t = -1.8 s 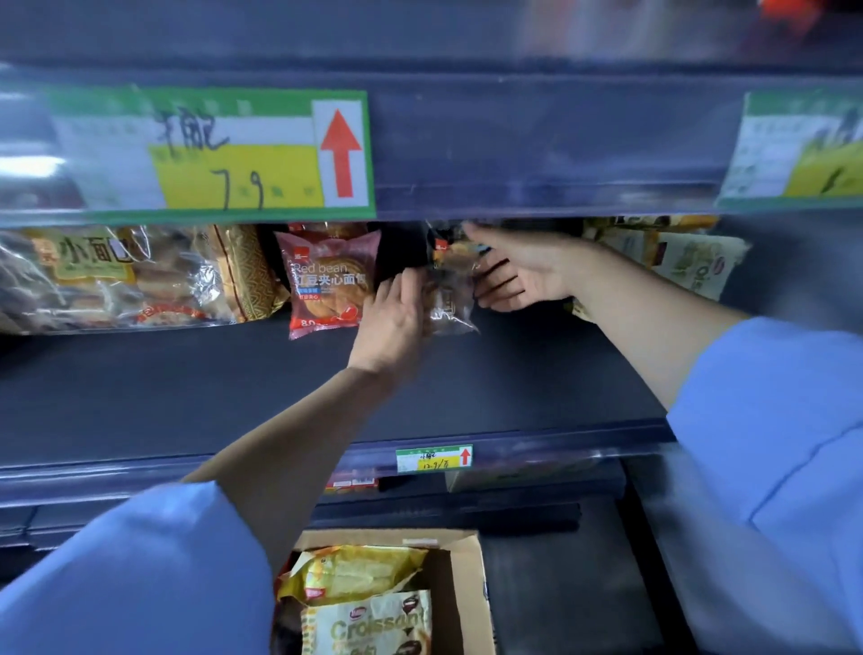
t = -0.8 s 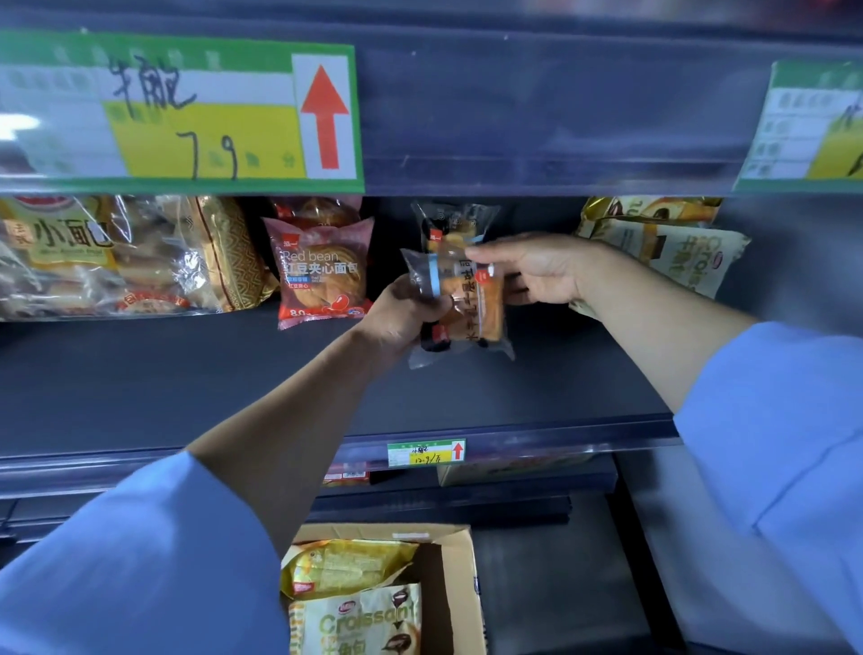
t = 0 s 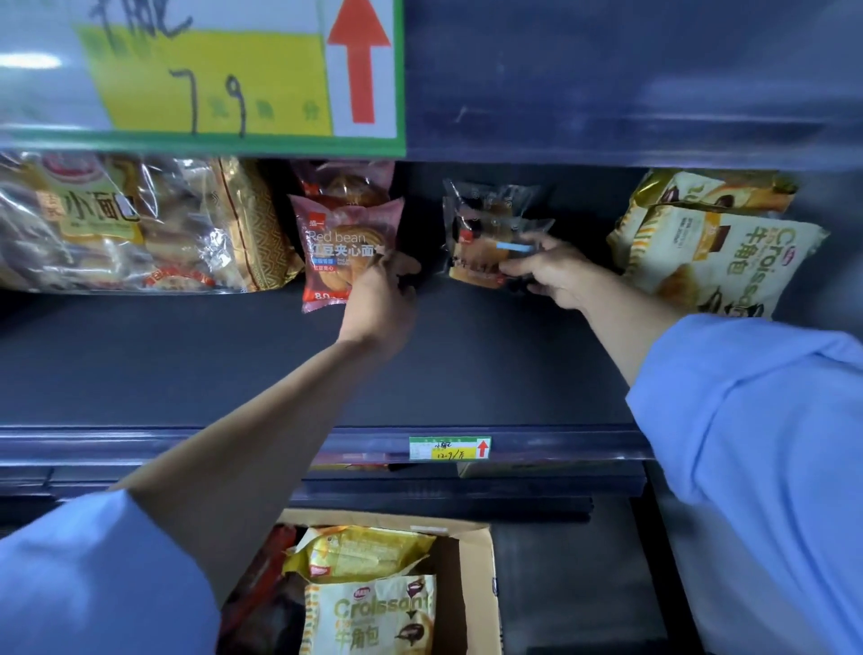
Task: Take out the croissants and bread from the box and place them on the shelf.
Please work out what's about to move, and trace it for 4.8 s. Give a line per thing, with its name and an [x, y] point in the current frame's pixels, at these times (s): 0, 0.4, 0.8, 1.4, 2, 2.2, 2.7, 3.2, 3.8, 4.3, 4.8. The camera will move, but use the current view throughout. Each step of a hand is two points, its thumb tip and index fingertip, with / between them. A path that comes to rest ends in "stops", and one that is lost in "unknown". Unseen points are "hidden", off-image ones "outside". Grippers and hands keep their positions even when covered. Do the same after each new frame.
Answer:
yellow croissant packet: [361, 554] [361, 554] [361, 554] [361, 554] [354, 549] [353, 536] [352, 536] [402, 554] [562, 405] [667, 359] [742, 326]
yellow croissant packet: [368, 619] [368, 619] [368, 619] [368, 619] [377, 628] [359, 631] outside outside [349, 593] [479, 505] [580, 440]
left hand: [398, 290]/[413, 268] [375, 307]/[400, 288] [354, 509]/[371, 517] [310, 616]/[308, 597] [321, 620]/[329, 613] [306, 614]/[303, 607] [302, 621]/[298, 635] [258, 566]/[270, 569] [282, 443]/[268, 471] [413, 361]/[418, 378] [504, 320]/[510, 329]
right hand: [496, 267]/[506, 238] [520, 255]/[549, 235] [392, 463]/[392, 470] [381, 580]/[392, 568] [383, 535]/[393, 549] [394, 541]/[401, 542] [404, 537]/[412, 529] [459, 537]/[452, 527] [770, 387]/[740, 370] unknown

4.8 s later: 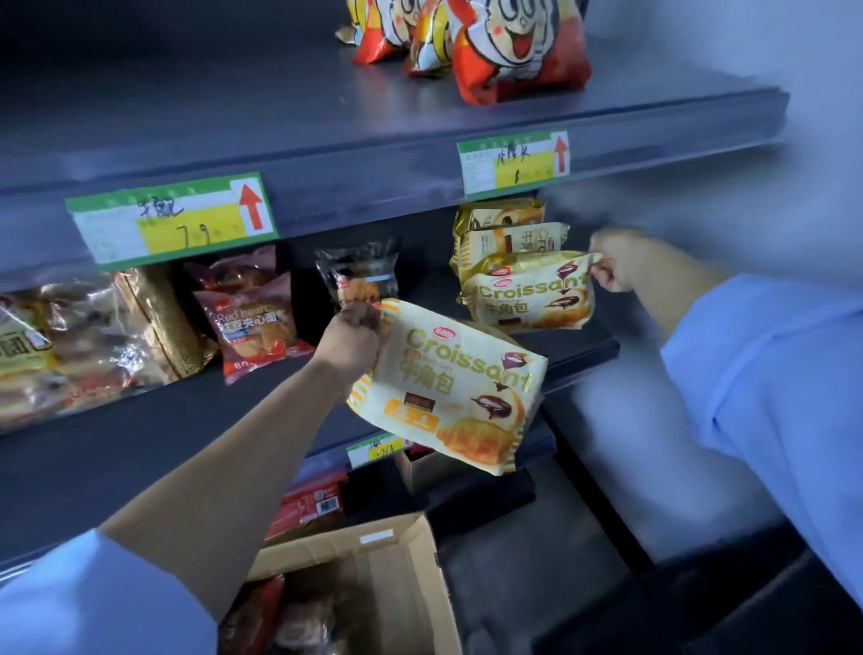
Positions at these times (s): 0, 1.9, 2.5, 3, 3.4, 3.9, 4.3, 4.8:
yellow croissant packet: [529, 290] [520, 258] stops
yellow croissant packet: [449, 385] [527, 323] stops
red bean bread packet: [254, 616] [254, 616] [254, 616] [254, 616] [245, 627] [259, 616] [251, 632] [262, 498]
clear-wrapped small cake: [305, 624] [305, 624] [305, 624] [305, 624] [293, 629] [323, 612] [335, 592] [383, 459]
left hand: [380, 328]/[382, 329] [456, 317]/[453, 311] [275, 529]/[279, 530] outside outside outside/[228, 634] outside [204, 514]/[198, 523]
right hand: [595, 252]/[593, 253] [573, 232]/[561, 226] [323, 497]/[328, 507] [273, 645]/[282, 642] outside/[300, 595] [321, 627]/[324, 594] [336, 596]/[337, 593] [383, 455]/[385, 461]

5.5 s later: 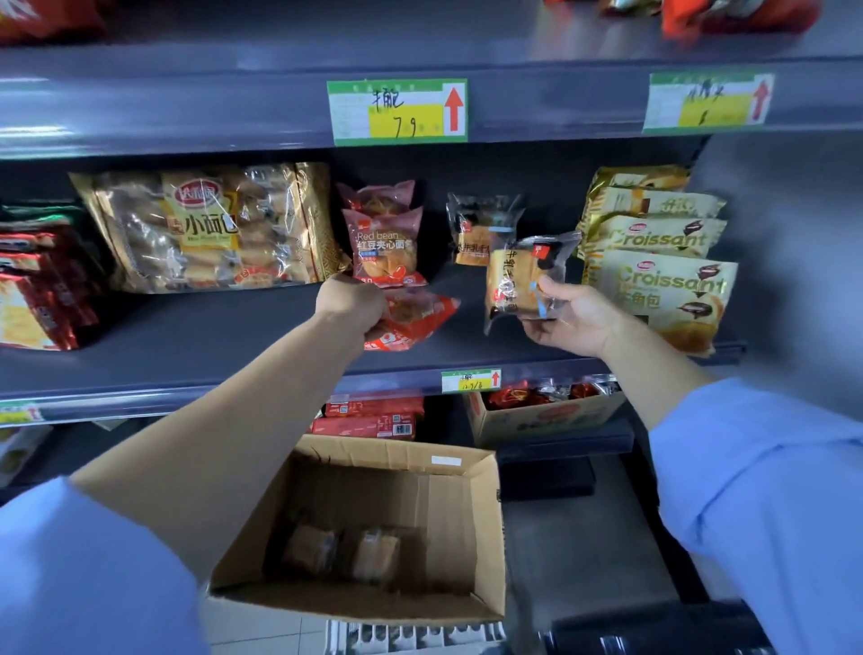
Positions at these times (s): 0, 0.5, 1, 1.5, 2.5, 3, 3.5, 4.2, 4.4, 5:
red bean bread packet: [407, 317] [413, 310] [418, 309] [398, 313] [372, 267] [376, 264] [383, 270] [377, 300] [383, 298] [381, 277]
clear-wrapped small cake: [523, 280] [514, 265] [509, 275] [491, 267] [500, 257] stops
left hand: [381, 315]/[384, 303] [380, 308]/[384, 294] [389, 301]/[392, 286] [372, 311]/[364, 291] [352, 312]/[339, 280] [346, 310]/[339, 284] [324, 326]/[317, 308] [351, 322]/[353, 290] [362, 303]/[357, 268] [312, 311]/[319, 299]
right hand: [531, 284]/[524, 291] [527, 271]/[522, 271] [518, 269]/[520, 261] [508, 226]/[509, 222] [406, 245]/[393, 261] [390, 265]/[379, 257] [398, 274]/[380, 261] [397, 290]/[398, 246] [389, 305]/[381, 281] [387, 269]/[403, 263]

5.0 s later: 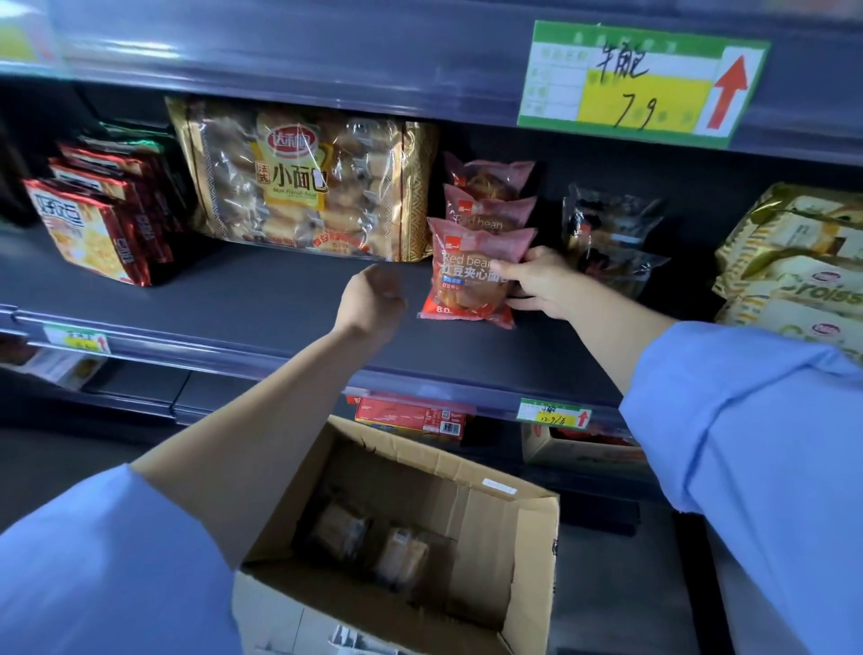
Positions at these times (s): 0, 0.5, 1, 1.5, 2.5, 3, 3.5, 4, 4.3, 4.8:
clear-wrapped small cake: [401, 558] [401, 558] [401, 558] [396, 563] [471, 480] [561, 386] [615, 394] [642, 376] [647, 358] [638, 330]
clear-wrapped small cake: [338, 529] [338, 529] [338, 529] [342, 543] [382, 457] [420, 362] [483, 336] [525, 333] [536, 332] [547, 326]
left hand: [396, 306]/[408, 294] [402, 395]/[420, 392] [345, 518]/[351, 503] [362, 525]/[346, 491] [385, 478]/[409, 446] [399, 277]/[463, 324] [467, 284]/[498, 310] [504, 330]/[531, 324] [514, 332]/[541, 320] [525, 325]/[548, 314]
right hand: [487, 267]/[503, 262] [462, 366]/[464, 372] [388, 533]/[409, 528] [370, 533]/[413, 524] [490, 440]/[467, 439] [581, 334]/[569, 341] [645, 368]/[626, 363] [660, 370]/[704, 364] [666, 363]/[702, 347] [664, 326]/[688, 325]

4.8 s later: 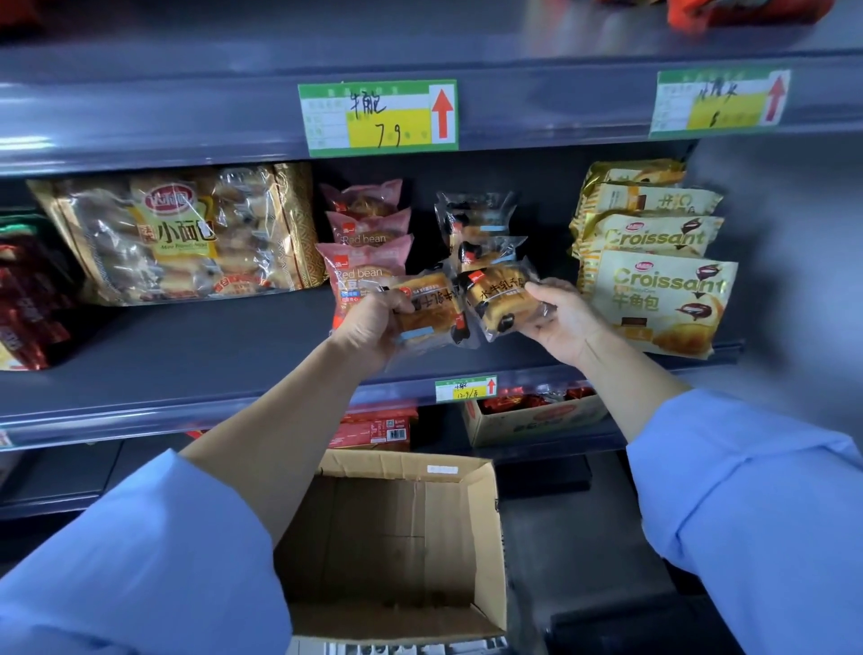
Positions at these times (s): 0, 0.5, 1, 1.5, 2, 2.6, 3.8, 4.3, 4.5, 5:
clear-wrapped small cake: [500, 297] [504, 269] [497, 282] [494, 259] stops
clear-wrapped small cake: [426, 311] [425, 306] [439, 319] [482, 317] [499, 259] [522, 314] [499, 302] [505, 300] [504, 296] [505, 291]
left hand: [409, 314]/[425, 300] [406, 314]/[425, 297] [420, 332]/[443, 303] [459, 332]/[470, 313] [489, 280]/[489, 266] [453, 318]/[451, 301] [487, 318]/[439, 278] [498, 291]/[453, 265] [510, 323]/[480, 284] [458, 217]/[452, 243]
right hand: [521, 290]/[536, 284] [512, 281]/[534, 282] [516, 303]/[521, 294] [559, 264]/[548, 247] [538, 241]/[523, 273] [533, 329]/[517, 293] [511, 317]/[545, 260] [507, 304]/[505, 275] [509, 325]/[506, 277] [532, 214]/[517, 242]

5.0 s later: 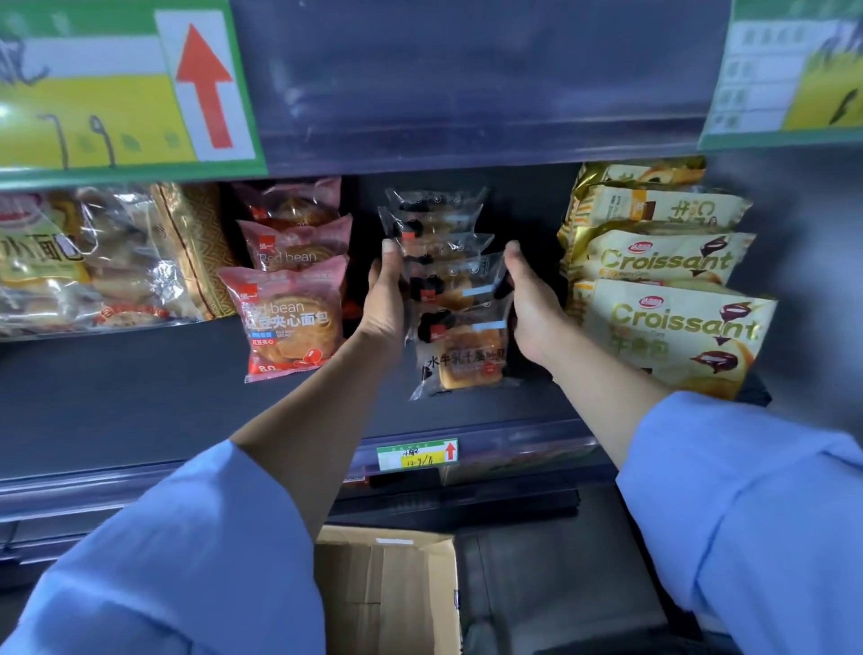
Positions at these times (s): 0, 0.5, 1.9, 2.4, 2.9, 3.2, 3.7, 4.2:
yellow croissant packet: [677, 334] [677, 334] [677, 334] [677, 334] [677, 334] [677, 334] [651, 341] [647, 332]
red bean bread packet: [289, 317] [289, 317] [293, 321] [310, 321] [316, 328] stops
left hand: [403, 234]/[406, 260] [394, 222]/[455, 249] [200, 237]/[282, 287] [244, 212]/[308, 242] [246, 243]/[315, 287] [255, 254]/[296, 283] [589, 322]/[553, 277] [636, 344]/[589, 294]
right hand: [502, 232]/[488, 259] [513, 213]/[469, 248] [320, 221]/[337, 262] [329, 211]/[324, 244] [341, 228]/[355, 263] [360, 254]/[377, 269] [655, 267]/[680, 277] [733, 294]/[746, 322]

